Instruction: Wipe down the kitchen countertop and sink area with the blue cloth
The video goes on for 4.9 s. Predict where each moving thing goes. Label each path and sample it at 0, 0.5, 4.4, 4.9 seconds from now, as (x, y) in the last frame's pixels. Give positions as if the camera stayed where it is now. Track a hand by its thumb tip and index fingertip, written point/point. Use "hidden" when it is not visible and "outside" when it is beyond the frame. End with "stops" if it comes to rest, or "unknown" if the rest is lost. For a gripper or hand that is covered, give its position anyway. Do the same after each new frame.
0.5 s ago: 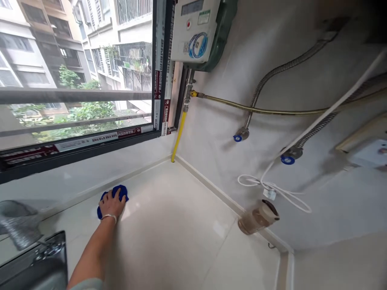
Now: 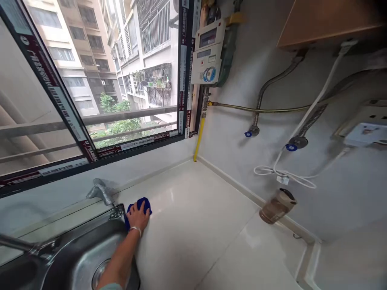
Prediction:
blue cloth: (138, 212) (170, 274) (141, 193) (171, 217)
left hand: (147, 209)/(144, 202) (181, 285)/(187, 266) (148, 190)/(145, 186) (181, 220)/(181, 210)

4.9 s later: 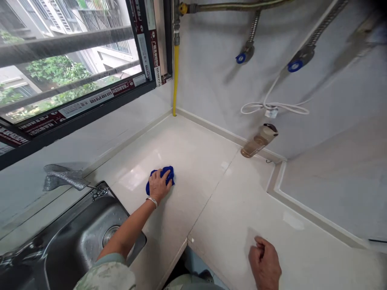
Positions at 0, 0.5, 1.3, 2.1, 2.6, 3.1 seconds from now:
blue cloth: (160, 180) (200, 223) outside outside outside outside
left hand: (170, 180)/(169, 171) (213, 232)/(217, 218) outside (199, 222)/(190, 204) stops
right hand: (257, 248)/(258, 239) (262, 250)/(259, 242) outside outside outside outside/(281, 271)

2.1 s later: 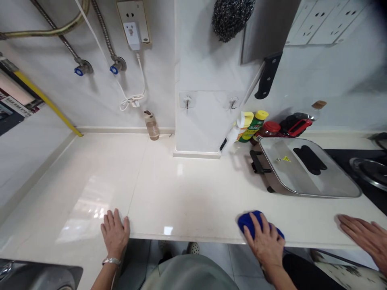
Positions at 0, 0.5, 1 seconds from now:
blue cloth: (259, 226) (242, 209) (198, 216)
right hand: (247, 228)/(252, 214) (228, 200)/(238, 194) (187, 223)/(187, 206)

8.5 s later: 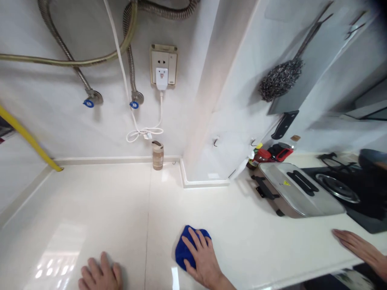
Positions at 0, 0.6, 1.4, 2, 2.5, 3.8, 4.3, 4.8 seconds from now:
blue cloth: (192, 247) (250, 256) (180, 245) (194, 238) (193, 252) (185, 236) (182, 235) (181, 246)
left hand: (117, 267)/(103, 254) (120, 265)/(105, 252) (117, 267)/(104, 253) (139, 261)/(140, 247) (180, 250)/(181, 236) unknown
right hand: (186, 262)/(183, 238) (248, 260)/(253, 247) (171, 258)/(170, 236) (205, 225)/(200, 232) unknown

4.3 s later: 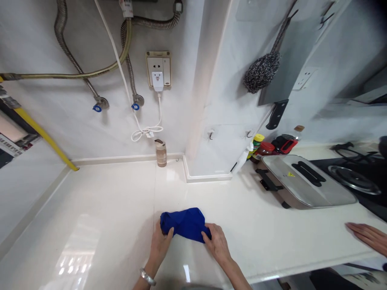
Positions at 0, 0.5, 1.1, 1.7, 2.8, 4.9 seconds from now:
blue cloth: (185, 224) (183, 233) (182, 237) (184, 228) (171, 237) (138, 171)
right hand: (205, 231)/(204, 225) (211, 259)/(202, 253) (215, 266)/(200, 254) (210, 230)/(200, 223) (197, 264)/(190, 258) unknown

